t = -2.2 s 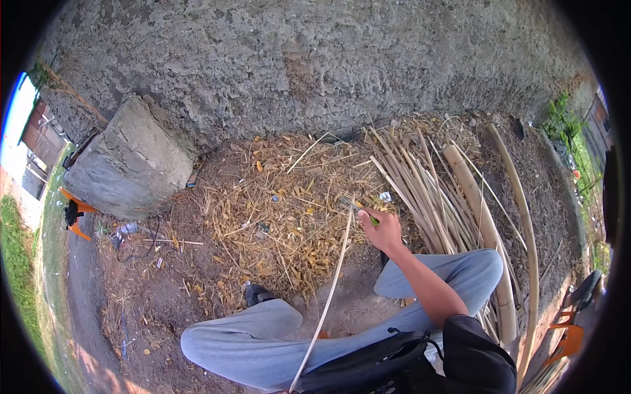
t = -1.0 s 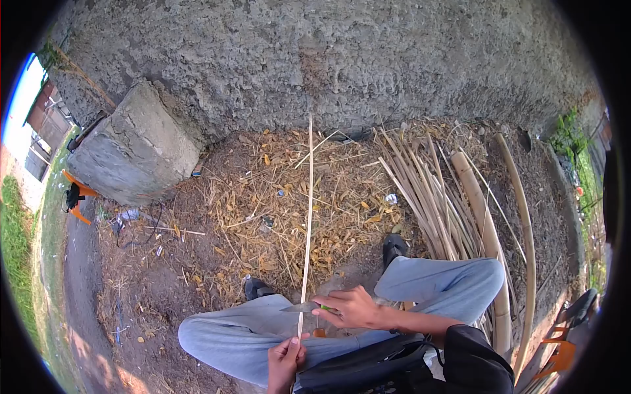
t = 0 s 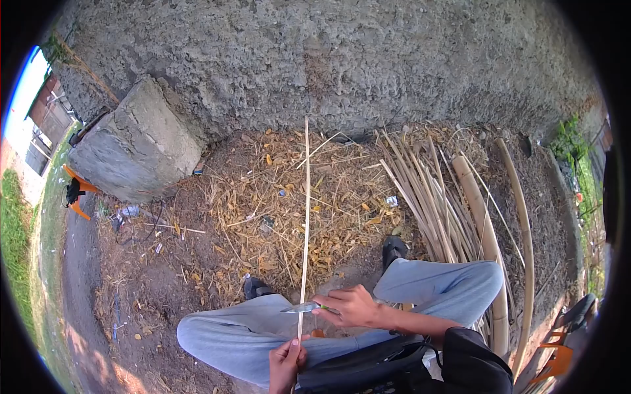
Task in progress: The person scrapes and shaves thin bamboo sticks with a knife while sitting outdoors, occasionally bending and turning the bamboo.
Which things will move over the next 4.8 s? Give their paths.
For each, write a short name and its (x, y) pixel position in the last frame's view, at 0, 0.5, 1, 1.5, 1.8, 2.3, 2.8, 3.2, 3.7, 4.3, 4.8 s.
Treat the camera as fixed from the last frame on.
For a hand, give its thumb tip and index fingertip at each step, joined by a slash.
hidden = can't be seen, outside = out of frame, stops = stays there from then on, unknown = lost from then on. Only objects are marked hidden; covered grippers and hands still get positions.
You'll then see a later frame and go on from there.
thin bamboo strip: (307, 234) (305, 235) (312, 237) (322, 245) (320, 246) (331, 266) (338, 280) (336, 288) (333, 281) (324, 221) (326, 219)
knife with green handle: (315, 306) (316, 305) (317, 298) (331, 271) (330, 270) (344, 250) (359, 229) (366, 212) (387, 206) (330, 287) (326, 297)
left hand: (296, 338)/(301, 355) (296, 339)/(308, 340) (297, 345)/(310, 345) (302, 351)/(307, 363) (299, 354)/(310, 359) (297, 366)/(308, 370) (291, 381)/outside (286, 383)/outside (287, 379)/outside (303, 335)/(313, 341) (310, 328)/(321, 325)
right hand: (317, 313)/(316, 300) (315, 312)/(315, 299) (317, 304)/(320, 293) (331, 276)/(334, 265) (331, 274)/(333, 264) (342, 253)/(346, 244) (358, 230)/(362, 226) (365, 215)/(369, 211) (382, 197)/(375, 201) (330, 292)/(329, 279) (326, 302)/(326, 289)

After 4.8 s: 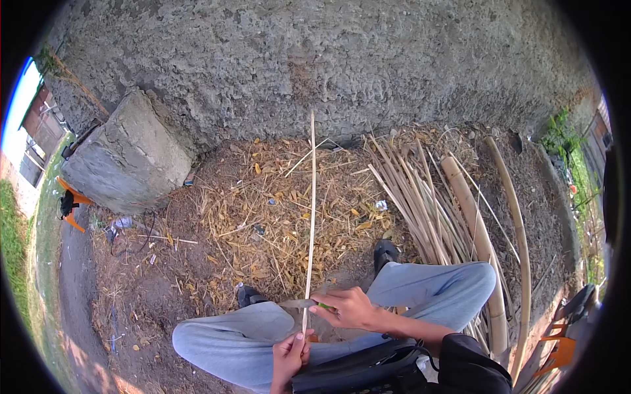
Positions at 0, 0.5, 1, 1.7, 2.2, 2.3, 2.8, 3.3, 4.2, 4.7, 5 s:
thin bamboo strip: (313, 227) (319, 233) (318, 230) (318, 235) (317, 234) (317, 234) (316, 234) (318, 237) (327, 257) (325, 268) (324, 278)
knife with green handle: (314, 303) (316, 314) (315, 313) (316, 309) (316, 310) (316, 309) (315, 309) (316, 301) (337, 249) (343, 227) (344, 223)
right hand: (314, 309)/(314, 296) (316, 319)/(317, 308) (316, 319)/(317, 307) (316, 315)/(317, 303) (316, 315)/(318, 304) (316, 315)/(318, 304) (316, 314)/(317, 303) (318, 306)/(320, 295) (334, 255)/(339, 246) (342, 229)/(347, 222) (343, 225)/(347, 219)

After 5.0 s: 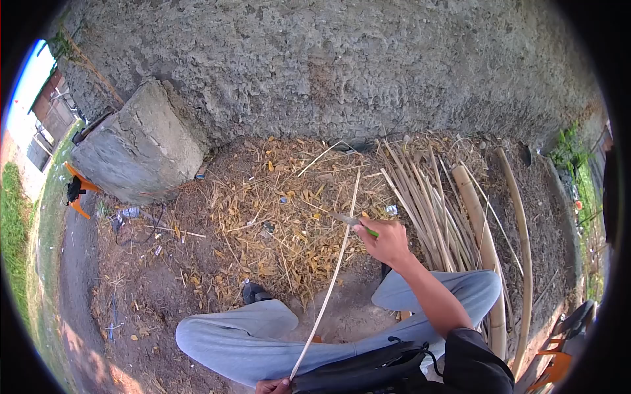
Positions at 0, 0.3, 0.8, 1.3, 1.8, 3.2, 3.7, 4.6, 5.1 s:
thin bamboo strip: (335, 278) (333, 288) (327, 303) (317, 300) (316, 286) (325, 289) (323, 289) stops
knife with green handle: (360, 225) (363, 219) (365, 217) (398, 206) (392, 198) (396, 195) (388, 198) (391, 204) (381, 209)
left hand: (285, 378)/outside (280, 385)/outside (275, 393)/outside (262, 392)/outside (267, 387)/outside (271, 385)/(273, 391) (268, 385)/(267, 384) stops
right hand: (358, 226)/(362, 220) (360, 224)/(365, 218) (363, 219)/(367, 212) (397, 197)/(389, 203) (378, 196)/(374, 200) (382, 190)/(380, 202) (374, 199)/(370, 204) (367, 209)/(376, 198) (368, 211)/(368, 203)

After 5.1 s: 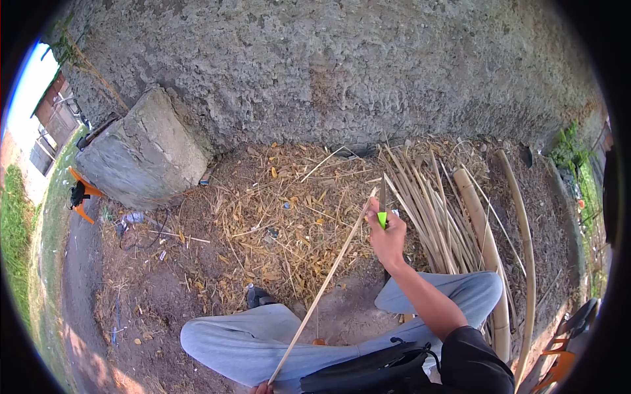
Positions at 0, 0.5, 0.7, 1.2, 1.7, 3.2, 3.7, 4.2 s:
knife with green handle: (383, 213) (381, 217) (377, 218) (371, 214) (374, 219) (364, 243) (357, 271) (353, 269)
right hand: (370, 215)/(369, 207) (370, 214)/(372, 205) (369, 216)/(370, 208) (370, 220)/(371, 211) (375, 222)/(375, 213) (375, 233)/(365, 229) (359, 255)/(348, 252) (356, 256)/(350, 253)

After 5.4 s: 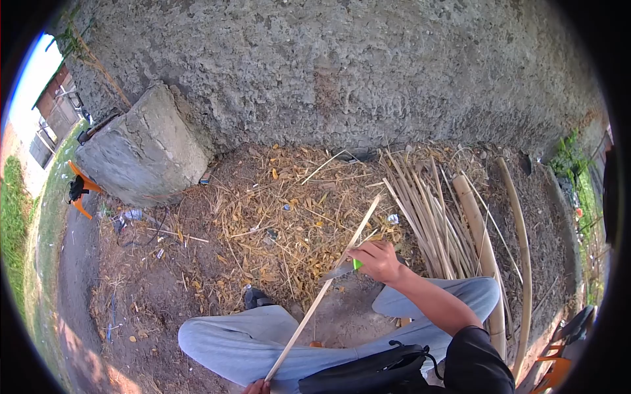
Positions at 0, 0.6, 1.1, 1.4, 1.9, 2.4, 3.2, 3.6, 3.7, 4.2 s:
thin bamboo strip: (324, 289) (319, 282) (275, 264) (283, 266) (307, 255) (313, 231) (321, 238) (324, 248) (326, 251) (328, 268)
knife with green handle: (351, 266) (359, 264) (411, 215) (377, 230) (337, 263) (311, 311) (320, 295) (329, 275) (333, 266) (351, 233)
left hand: (266, 382)/(265, 381) (265, 375)/(265, 376) (252, 373)/(254, 379) (255, 373)/(255, 376) (270, 368)/(269, 363) (287, 345)/(290, 344) (294, 353)/(293, 353) (292, 362)/(290, 357) (291, 364)/(290, 362) (285, 375)/(288, 377)
right hand: (355, 259)/(349, 254) (354, 268)/(354, 264) (378, 222)/(385, 216) (369, 240)/(375, 232) (328, 268)/(330, 257) (315, 320)/(311, 303) (322, 303)/(322, 289) (330, 282)/(331, 269) (335, 273)/(336, 260) (349, 240)/(351, 230)

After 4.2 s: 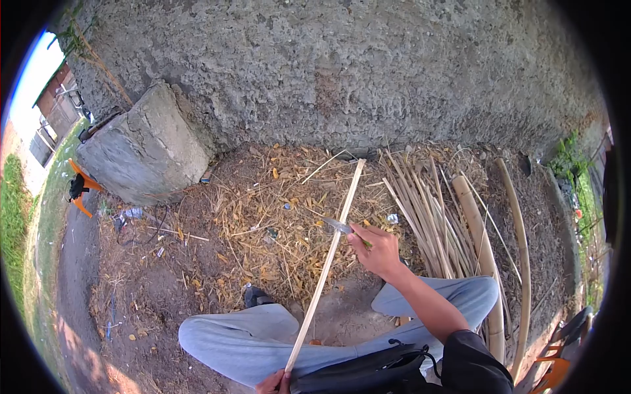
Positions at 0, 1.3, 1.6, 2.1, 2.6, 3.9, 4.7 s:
thin bamboo strip: (328, 266) (314, 277) (298, 273) (285, 276) (288, 280) (266, 272) (181, 238)
knife with green handle: (351, 231) (361, 238) (373, 256) (372, 241) (345, 243) (370, 247) (343, 248)
left hand: (285, 373)/(288, 375) (275, 380)/(278, 379) (260, 379)/(259, 375) (242, 378)/(239, 373) (232, 376)/(229, 372) (220, 371)/(216, 365) (189, 292)/(151, 269)
right hand: (349, 238)/(351, 228) (359, 246)/(364, 250) (365, 251)/(372, 247) (358, 244)/(368, 247) (337, 253)/(342, 238) (352, 259)/(359, 259) (345, 251)/(337, 241)

